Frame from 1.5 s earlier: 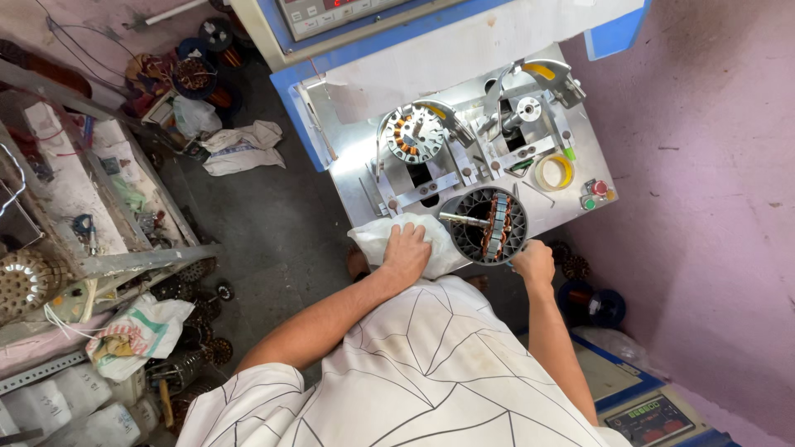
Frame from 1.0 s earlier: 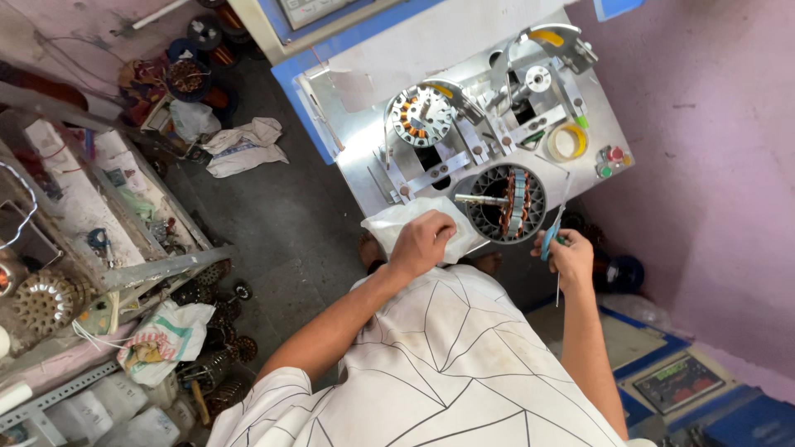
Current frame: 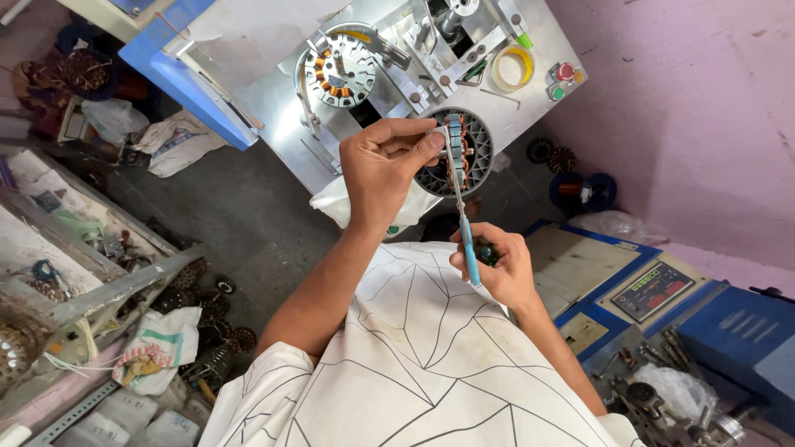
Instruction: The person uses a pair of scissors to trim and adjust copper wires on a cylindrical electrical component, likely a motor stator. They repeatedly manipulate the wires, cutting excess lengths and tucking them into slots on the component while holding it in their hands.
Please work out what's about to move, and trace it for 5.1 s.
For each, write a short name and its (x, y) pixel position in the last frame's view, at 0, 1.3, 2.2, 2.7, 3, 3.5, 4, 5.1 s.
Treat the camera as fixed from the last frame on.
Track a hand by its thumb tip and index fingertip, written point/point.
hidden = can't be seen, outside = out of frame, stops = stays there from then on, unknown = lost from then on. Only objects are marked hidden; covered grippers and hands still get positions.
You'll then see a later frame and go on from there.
blue-handled scissors: (463, 219) (493, 154) stops
green-handled screwdriver: (486, 253) (501, 190) (505, 226) (500, 223) (516, 214) (513, 224) (507, 229) (512, 181)
small white insulation paper piece: (440, 133) (460, 177) (469, 205) (470, 207) (480, 202) (480, 206) (475, 209) (482, 159)
left hand: (436, 134)/(432, 122) (452, 177)/(453, 168) (463, 205)/(463, 198) (467, 201)/(466, 197) (470, 204)/(473, 197) (473, 214)/(475, 204) (468, 210)/(470, 201) (460, 164)/(481, 132)
right hand: (450, 257)/(456, 242) (483, 191)/(499, 182) (474, 211)/(478, 202) (476, 208)/(482, 201) (478, 204)/(489, 198) (483, 206)/(490, 202) (479, 213)/(483, 206) (485, 165)/(492, 156)

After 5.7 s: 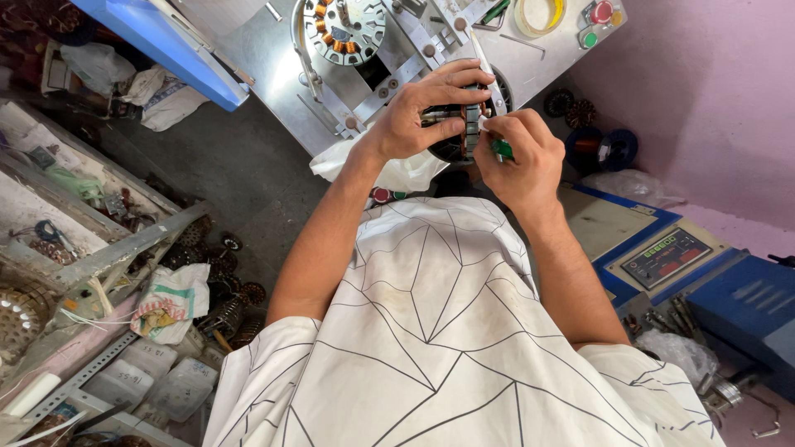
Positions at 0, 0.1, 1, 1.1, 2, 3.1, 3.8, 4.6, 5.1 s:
green-handled screwdriver: (501, 148) (501, 146) (521, 107) (519, 104) (556, 100) (527, 138) (547, 105) (518, 62) (578, 116)
copper-wound stator with shaft: (472, 124) (470, 123) (465, 124) (464, 124) (450, 123) (469, 115) (452, 113) (460, 110) (457, 148)
left hand: (466, 130)/(485, 99) (466, 120)/(486, 95) (461, 144)/(480, 99) (460, 145)/(479, 99) (475, 173)/(468, 61) (450, 118)/(472, 86) (451, 114)/(468, 68) (454, 109)/(471, 86) (417, 157)/(416, 152)
right hand: (484, 133)/(487, 123) (482, 134)/(484, 121) (484, 126)/(488, 114) (480, 125)/(486, 114) (557, 92)/(579, 68) (494, 129)/(555, 127) (507, 99)/(570, 84) (486, 87)/(530, 27) (563, 116)/(550, 97)

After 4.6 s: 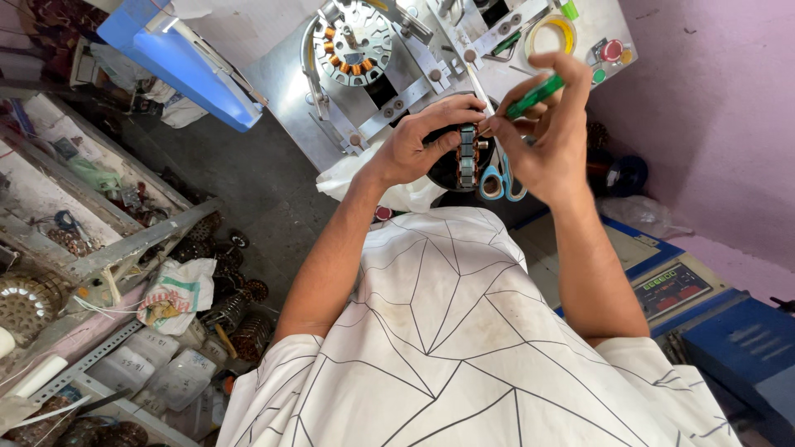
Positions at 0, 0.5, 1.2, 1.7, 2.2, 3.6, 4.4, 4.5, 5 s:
blue-handled scissors: (499, 159) (499, 159) (511, 164) (523, 186) (521, 193) (531, 175) (488, 224) stops
green-handled screwdriver: (527, 101) (583, 153) (532, 185) (543, 199) (549, 210) (559, 197) (515, 255) stops
copper-wound stator with shaft: (467, 149) (461, 200) stops
small white insulation paper piece: hidden hidden hidden hidden hidden hidden (447, 145) (454, 145) (463, 140)
left hand: (463, 138)/(481, 118) (425, 179)/(424, 175) (420, 192)/(423, 187) (417, 192)/(420, 188) (400, 185)/(402, 183) (390, 190)/(392, 185) (445, 156)/(444, 137) (454, 152)/(453, 134) (462, 145)/(463, 129)
right hand: (495, 120)/(539, 70) (569, 152)/(556, 133) (505, 195)/(534, 173) (516, 208)/(531, 208) (512, 211)/(533, 202) (523, 207)/(541, 193) (475, 266)/(483, 243) stops

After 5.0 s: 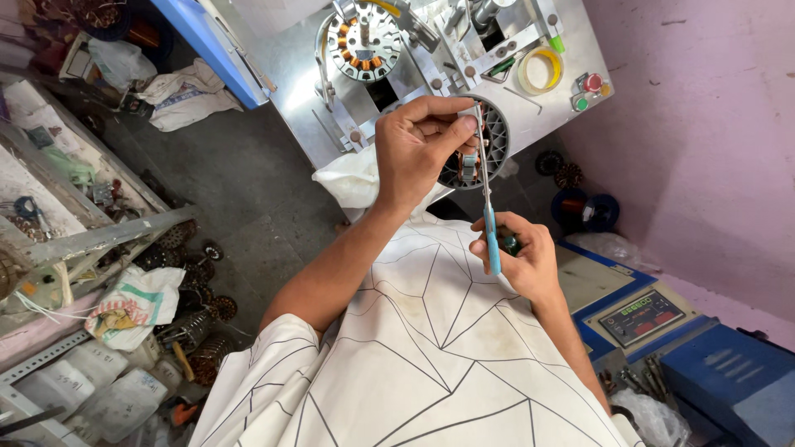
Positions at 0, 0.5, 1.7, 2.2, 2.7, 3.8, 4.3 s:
blue-handled scissors: (488, 201) (507, 178) (527, 134) stops
green-handled screwdriver: (507, 243) (526, 216) (520, 197) (519, 200) (515, 198) (522, 193) (546, 207)
small white insulation paper piece: (470, 114) (466, 117) (480, 179) (483, 176) (483, 174) (494, 178) (509, 188)
left hand: (469, 119)/(471, 105) (463, 121)/(462, 109) (474, 178)/(475, 173) (478, 176)/(481, 168) (477, 177)/(476, 176) (484, 181)/(486, 174) (501, 199)/(505, 191)
right hand: (470, 245)/(476, 230) (489, 210)/(506, 203) (482, 183)/(490, 174) (489, 183)/(492, 173) (488, 186)/(493, 176) (497, 183)/(506, 173) (514, 190)/(520, 182)

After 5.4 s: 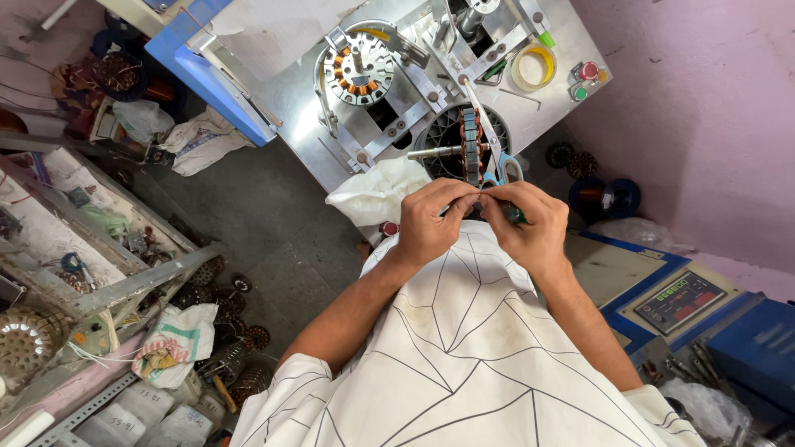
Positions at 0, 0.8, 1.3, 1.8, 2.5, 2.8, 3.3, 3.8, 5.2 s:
green-handled screwdriver: (514, 214) (516, 175) (498, 176) (512, 137) (515, 130) (517, 134) (549, 160) (523, 179) (581, 158)
small white insulation paper piece: (481, 194) (487, 152) (481, 148) (480, 147) (482, 147) hidden hidden hidden hidden
left hand: (473, 194)/(474, 189) (487, 178)/(486, 109) (461, 161)/(482, 129) (467, 152)/(482, 133) (470, 172)/(483, 134) (471, 168)/(485, 129) (482, 192)/(473, 113) (466, 154)/(479, 124) (419, 179)/(418, 177)
right hand: (486, 197)/(489, 190) (491, 158)/(495, 148) (483, 160)/(483, 150) (487, 157)/(487, 146) (484, 151)/(490, 141) (491, 151)/(498, 127) (536, 155)/(577, 140) (499, 165)/(543, 192) (562, 138)/(563, 130)

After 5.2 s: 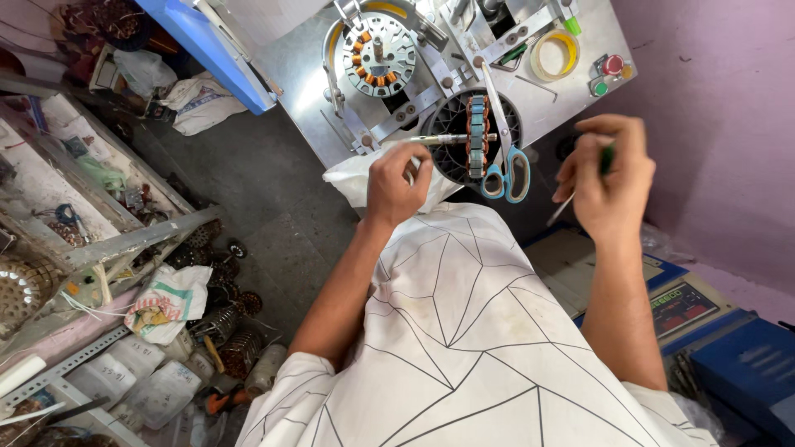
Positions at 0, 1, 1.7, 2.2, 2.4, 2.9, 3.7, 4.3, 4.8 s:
blue-handled scissors: (506, 142) (521, 174) (521, 186) (523, 187) (524, 188) (527, 179) (539, 155) (513, 202) (466, 214)
green-handled screwdriver: (601, 164) (538, 197) (540, 207) (543, 207) (543, 209) (547, 205) (556, 194) (534, 232) (496, 246)
small white insulation paper piece: hidden hidden hidden hidden hidden hidden hidden (420, 147) (434, 134)
left hand: (425, 164)/(424, 161) (416, 184)/(413, 187) (405, 197)/(410, 196) (403, 199)/(403, 197) (400, 197)/(403, 197) (406, 196)/(408, 196) (419, 186)/(422, 184) (414, 154)/(410, 141) (430, 138)/(429, 128)
right hand: (584, 139)/(587, 131) (502, 204)/(523, 209) (508, 215)/(526, 215) (509, 215)/(529, 215) (509, 216)/(528, 215) (514, 212)/(532, 209) (532, 198)/(537, 189) (505, 249)/(503, 229) (460, 256)/(465, 243)

